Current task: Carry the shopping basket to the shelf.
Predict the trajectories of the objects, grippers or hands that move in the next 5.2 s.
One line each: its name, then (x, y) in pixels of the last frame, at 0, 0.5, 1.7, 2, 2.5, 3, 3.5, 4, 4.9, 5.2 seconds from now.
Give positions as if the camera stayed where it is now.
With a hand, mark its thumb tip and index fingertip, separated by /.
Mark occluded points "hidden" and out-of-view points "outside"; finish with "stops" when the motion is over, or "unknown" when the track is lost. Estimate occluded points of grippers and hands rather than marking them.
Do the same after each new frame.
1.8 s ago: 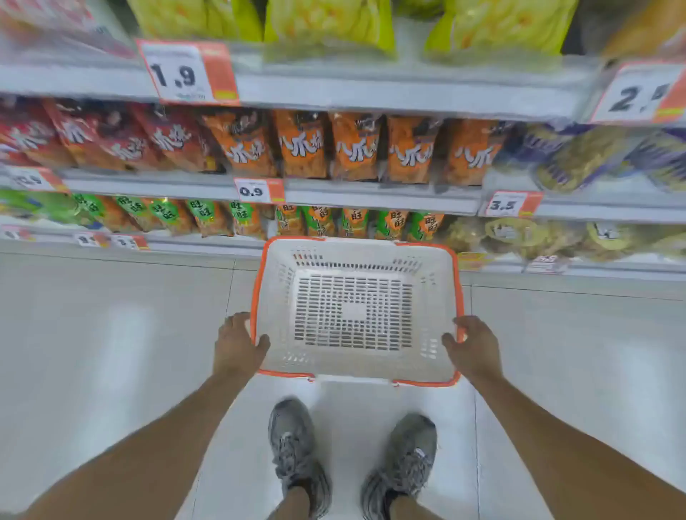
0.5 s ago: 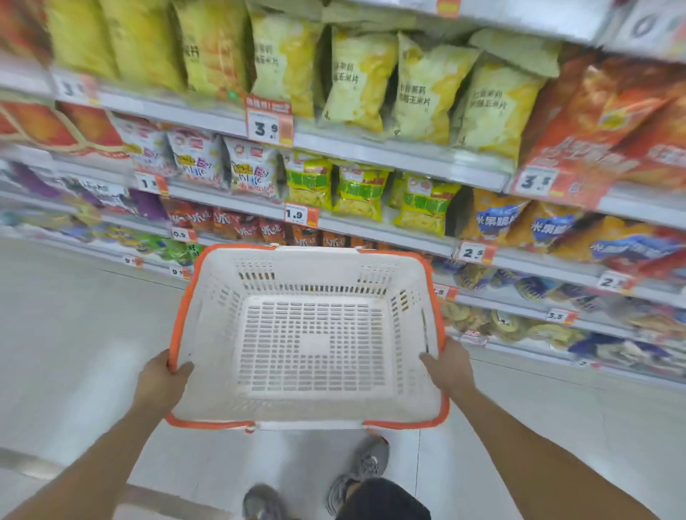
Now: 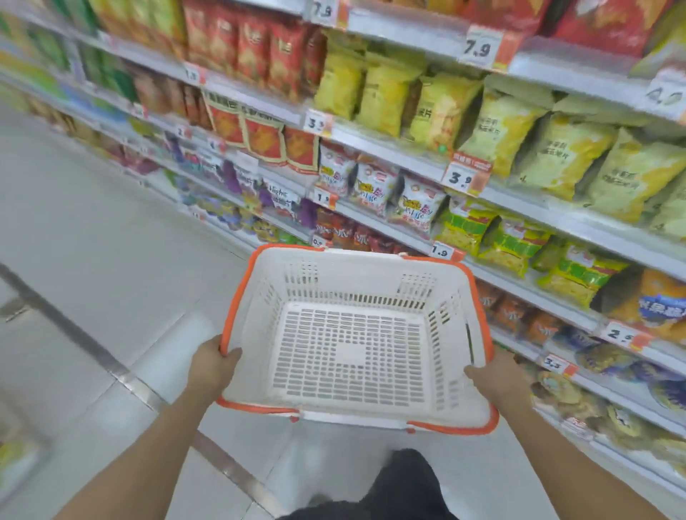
white basket with orange handles: (356, 341) (227, 255) outside outside outside outside outside outside outside outside
left hand: (236, 352)/(232, 356) (126, 302)/(125, 299) outside outside outside outside outside outside outside outside
right hand: (468, 376)/(472, 366) (320, 247)/(321, 241) (54, 87)/(55, 84) outside outside outside outside outside outside outside

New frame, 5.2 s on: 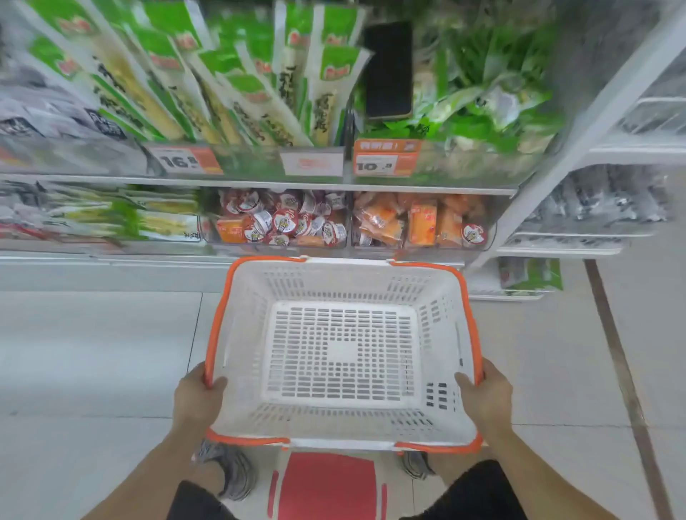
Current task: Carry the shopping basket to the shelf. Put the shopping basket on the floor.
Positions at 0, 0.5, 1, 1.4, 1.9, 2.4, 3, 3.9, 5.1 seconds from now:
white basket with orange handles: (343, 352) (327, 341) (328, 340) (327, 343) (326, 345) (317, 354) (346, 333) (532, 362) (449, 351)
left hand: (219, 382)/(219, 378) (244, 357)/(246, 355) (249, 335)/(248, 326) (248, 337)/(245, 350) (246, 343)/(244, 331) (232, 358)/(233, 346) (237, 351)/(235, 331) (446, 350)/(450, 332) (390, 350)/(386, 331)
right hand: (462, 377)/(464, 366) (406, 358)/(415, 348) (405, 329)/(411, 322) (403, 343)/(406, 330) (409, 352)/(415, 332) (398, 351)/(397, 336) (435, 338)/(449, 318) (655, 424)/(674, 408) (488, 338)/(490, 329)

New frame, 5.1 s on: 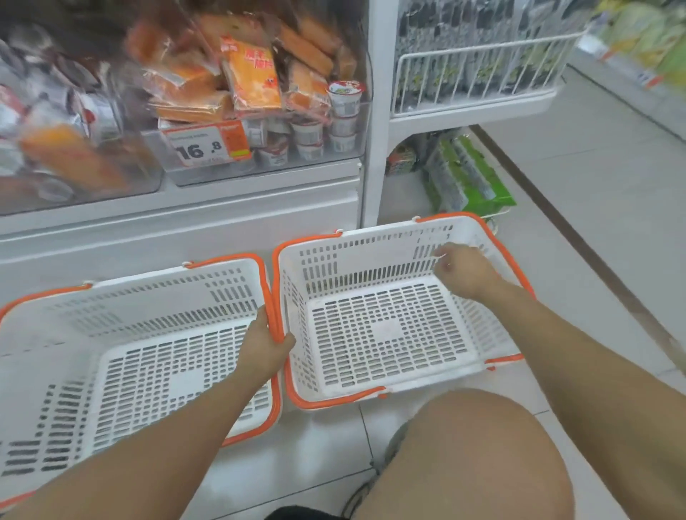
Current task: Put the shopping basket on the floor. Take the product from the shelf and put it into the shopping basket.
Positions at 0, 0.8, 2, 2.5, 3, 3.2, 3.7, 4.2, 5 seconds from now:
white basket with orange handles: (391, 313) (372, 296) stops
bunch of orange snack packets: (184, 91) (184, 91) (211, 76) outside (319, 313) (306, 288) stops
orange snack packet: (252, 75) hidden (239, 34) outside (374, 319) (331, 276) stops
bunch of small red and white cups: hidden hidden hidden hidden hidden hidden hidden (268, 96) (259, 113)
bunch of orange snack packets with a cup: hidden hidden hidden hidden (302, 73) (302, 73) (302, 73) (292, 68) (278, 33)
left hand: (293, 335)/(283, 309) (98, 113)/(78, 73) (209, 93)/(203, 54) (176, 11)/outside (328, 310)/(302, 320) (309, 261)/(304, 246) (293, 111)/(282, 62) (278, 113)/(284, 57) (283, 119)/(280, 91)
right hand: (436, 268)/(438, 259) (152, 100)/(182, 31) (258, 112)/outside (278, 22)/outside (363, 327)/(363, 293) (339, 251)/(337, 231) (294, 105)/(297, 32) (295, 111)/(292, 72) (334, 59)/(325, 46)

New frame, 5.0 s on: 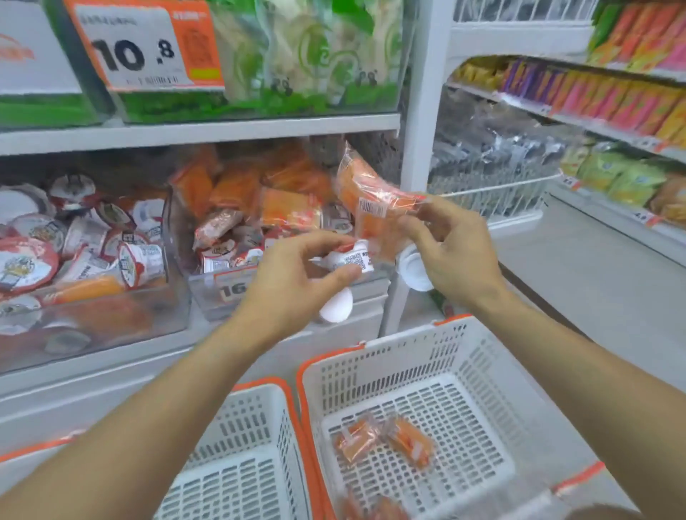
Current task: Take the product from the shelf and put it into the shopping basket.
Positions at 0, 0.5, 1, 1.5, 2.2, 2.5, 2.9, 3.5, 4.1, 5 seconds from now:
bunch of small red and white cups: (345, 273) (370, 439) (381, 471) stops
bunch of orange snack packets with a cup: (377, 212) (433, 436) (419, 424) hidden hidden hidden hidden hidden hidden hidden
orange snack packet: hidden hidden hidden hidden hidden (229, 220) (225, 217) (387, 410) (387, 410) hidden
orange snack packet: (290, 210) (290, 210) (290, 210) (290, 194) (289, 192) (284, 203) (303, 160) (472, 427) stops
left hand: (356, 269)/(356, 246) (379, 436)/(369, 423) (292, 238)/(279, 203) (281, 224)/(282, 178) (247, 244)/(233, 222) (246, 206)/(238, 195) (222, 173)/(215, 170) (336, 304)/(335, 310) (300, 253)/(275, 206) (306, 229)/(286, 229)
right hand: (402, 216)/(393, 206) (420, 408)/(425, 400) (348, 221)/(344, 206) (292, 245)/(286, 184) (276, 216)/(305, 206) (286, 234)/(282, 201) (297, 207)/(297, 187) (384, 306)/(377, 291) (332, 252)/(307, 211) (301, 256)/(292, 219)

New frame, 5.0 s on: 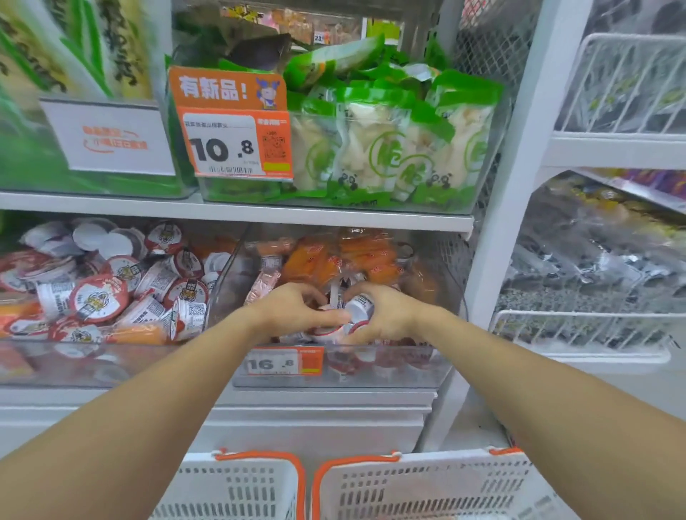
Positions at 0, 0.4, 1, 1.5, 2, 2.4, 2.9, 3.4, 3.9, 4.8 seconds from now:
bunch of small red and white cups: (345, 318) (344, 317) outside outside stops
bunch of orange snack packets: hidden hidden (309, 267) (309, 267) (309, 267) (305, 267) (334, 270) (339, 273) (336, 290) outside
left hand: (349, 316)/(331, 307) (349, 314)/(330, 296) outside/(387, 495) (361, 401)/(363, 413) (290, 331)/(277, 287) (313, 313)/(298, 265) (343, 295)/(332, 266) (330, 289)/(317, 276) (324, 300)/(322, 268) outside
right hand: (338, 342)/(341, 296) (351, 347)/(341, 303) outside (419, 444)/(412, 437) (300, 327)/(309, 245) (321, 315)/(306, 263) (365, 282)/(341, 266) (329, 275)/(368, 248) (332, 302)/(355, 303) outside

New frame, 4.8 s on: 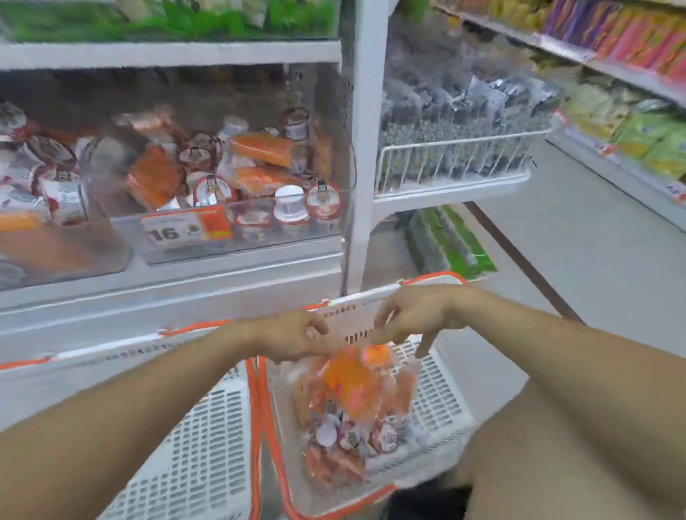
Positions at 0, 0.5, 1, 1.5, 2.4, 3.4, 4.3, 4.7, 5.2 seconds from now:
bunch of orange snack packets: (266, 163) (266, 163) (254, 160) (259, 159) (268, 156) (389, 256) (364, 354) stops
bunch of small red and white cups: hidden hidden (245, 208) (239, 213) (237, 210) (307, 263) (323, 362) stops
left hand: (342, 346)/(329, 338) (217, 187)/(205, 167) (230, 182)/(224, 169) (206, 196)/(223, 175) (221, 212)/(216, 173) (307, 261)/(301, 234) (230, 179)/(221, 174) (236, 214)/(232, 165) (230, 217)/(218, 179)
right hand: (367, 342)/(380, 336) (262, 183)/(260, 139) (252, 181)/(229, 135) (237, 141)/(236, 129) (250, 122)/(253, 130) (370, 215)/(385, 246) (272, 168)/(265, 148) (287, 219)/(249, 167) (248, 216)/(227, 159)

